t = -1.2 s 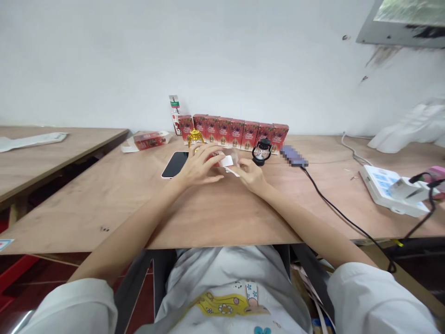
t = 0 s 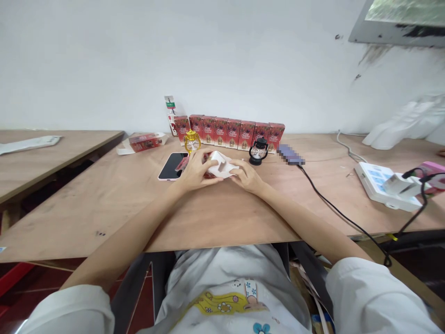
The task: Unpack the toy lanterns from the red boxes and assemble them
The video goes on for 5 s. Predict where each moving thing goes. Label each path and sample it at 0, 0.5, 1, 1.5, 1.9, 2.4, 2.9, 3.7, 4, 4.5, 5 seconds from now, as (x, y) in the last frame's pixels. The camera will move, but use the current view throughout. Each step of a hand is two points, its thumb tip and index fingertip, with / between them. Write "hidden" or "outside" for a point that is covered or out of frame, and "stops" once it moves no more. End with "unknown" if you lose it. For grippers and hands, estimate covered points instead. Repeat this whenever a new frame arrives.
black toy lantern: (258, 151) (258, 151) (258, 151) (258, 151) (258, 151) (258, 151) (258, 151) (258, 151) (257, 150) (241, 130) (220, 131)
left hand: (221, 179)/(218, 165) (222, 175)/(220, 161) (220, 177)/(221, 164) (222, 181)/(221, 169) (223, 182)/(222, 168) (224, 183)/(223, 168) (226, 187)/(219, 164) (221, 172)/(206, 145) (222, 172)/(207, 144) (223, 172)/(209, 145) (223, 173)/(204, 150)
right hand: (231, 176)/(227, 174) (237, 168)/(231, 161) (227, 170)/(227, 161) (222, 176)/(228, 170) (222, 177)/(228, 170) (222, 180)/(229, 167) (223, 181)/(221, 160) (253, 153)/(263, 137) (256, 154)/(268, 143) (252, 123)/(236, 129) (225, 126)/(223, 133)

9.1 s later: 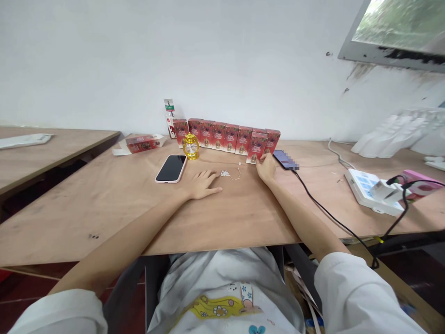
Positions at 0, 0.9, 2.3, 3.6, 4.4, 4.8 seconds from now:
gold toy lantern: (191, 147) (191, 147) (216, 169) (219, 171) (213, 164) (211, 163)
left hand: (222, 189)/(220, 175) (185, 167)/(183, 159) (206, 170)/(207, 164) (210, 171)/(210, 167) (204, 169)/(203, 163) (202, 168)/(200, 163)
right hand: (258, 161)/(260, 159) (223, 182)/(218, 179) (225, 172)/(226, 174) (225, 175)/(224, 179) (231, 171)/(225, 170) (231, 182)/(224, 179)

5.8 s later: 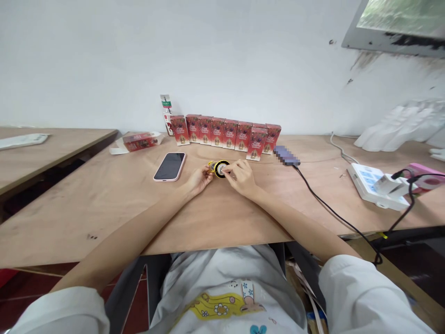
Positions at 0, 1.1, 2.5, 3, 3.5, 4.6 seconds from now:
small white battery cover: hidden hidden (231, 162) hidden hidden (214, 168)
left hand: (210, 169)/(209, 166) (216, 178)/(220, 156) (219, 175)/(219, 164) (217, 174)/(215, 163) (218, 173)/(216, 163) (222, 173)/(219, 164)
right hand: (224, 171)/(223, 173) (219, 178)/(224, 157) (230, 163)/(231, 165) (233, 168)/(228, 165) (225, 166)/(225, 168) (217, 171)/(217, 171)

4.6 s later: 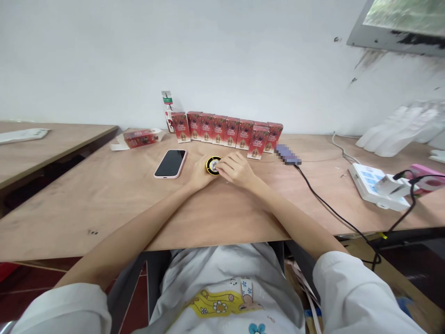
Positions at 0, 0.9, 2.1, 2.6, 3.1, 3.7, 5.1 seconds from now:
small white battery cover: (215, 166) (241, 169) (231, 169) (229, 163) (225, 154) (215, 168) (203, 196)
right hand: (218, 168)/(218, 169) (242, 164)/(234, 157) (239, 170)/(228, 167) (230, 169)/(231, 170) (228, 160)/(226, 160) (217, 173)/(216, 175) (222, 175)/(216, 174)

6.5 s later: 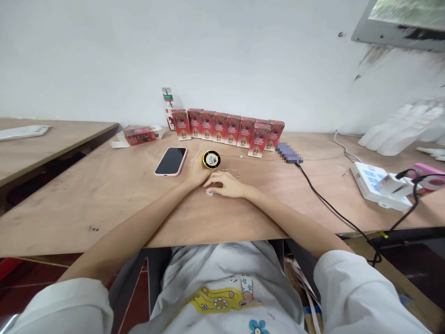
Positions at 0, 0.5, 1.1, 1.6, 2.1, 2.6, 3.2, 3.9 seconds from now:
gold toy lantern: (211, 160) (212, 162) (215, 167) stops
small white battery cover: (209, 193) (212, 173) (217, 168) stops
left hand: (213, 165)/(210, 160) (217, 166)/(216, 161) (223, 170)/(222, 162) stops
right hand: (207, 190)/(205, 190) (214, 169)/(213, 171) (220, 163)/(219, 165) (221, 164)/(219, 165) (221, 165)/(220, 167) (217, 166)/(222, 164) (220, 169)/(220, 172) (217, 168)/(217, 160)

